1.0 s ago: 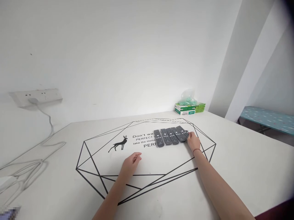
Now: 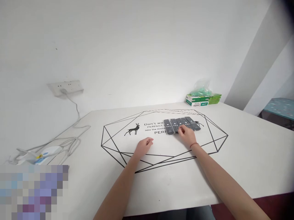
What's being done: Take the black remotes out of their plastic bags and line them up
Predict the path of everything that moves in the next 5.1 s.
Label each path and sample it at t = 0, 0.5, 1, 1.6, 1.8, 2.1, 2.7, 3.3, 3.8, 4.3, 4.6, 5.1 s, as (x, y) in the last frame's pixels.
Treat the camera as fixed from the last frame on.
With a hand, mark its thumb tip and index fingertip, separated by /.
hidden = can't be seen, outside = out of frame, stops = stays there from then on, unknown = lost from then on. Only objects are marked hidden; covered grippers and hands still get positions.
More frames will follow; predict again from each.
black remote: (168, 126) (168, 126) (168, 126) (166, 128) (151, 132) (145, 127) (150, 139) (149, 141) (150, 139) (149, 136) stops
clear plastic bag: (168, 126) (168, 126) (168, 126) (166, 128) (151, 132) (145, 128) (139, 115) (127, 131) (126, 133) stops
left hand: (151, 142)/(153, 141) (153, 144)/(155, 142) (153, 144)/(155, 142) (153, 142)/(155, 142) (148, 135)/(152, 137) (147, 135)/(147, 131) (142, 129)/(140, 123) (125, 136)/(123, 132) (129, 141)/(130, 139) (128, 141)/(130, 142) (127, 141)/(129, 137) (143, 133)/(144, 128)
right hand: (180, 130)/(179, 130) (170, 142)/(169, 143) (172, 138)/(174, 133) (166, 135)/(168, 136) (158, 136)/(161, 138) (152, 141)/(154, 140) (148, 152)/(147, 147) (147, 152)/(149, 149) (149, 146)/(150, 147) (151, 134)/(147, 141) (153, 134)/(146, 142) (151, 135)/(145, 140)

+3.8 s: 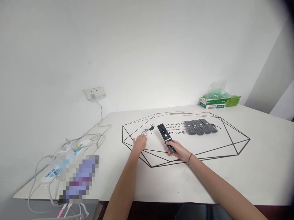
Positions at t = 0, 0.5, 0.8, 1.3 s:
left hand: (146, 139)/(147, 137) (145, 139)/(147, 140) (145, 139)/(146, 136) (160, 131)/(160, 127)
right hand: (166, 143)/(167, 145) (167, 133)/(163, 139) (169, 133)/(163, 140) (168, 133)/(162, 138)

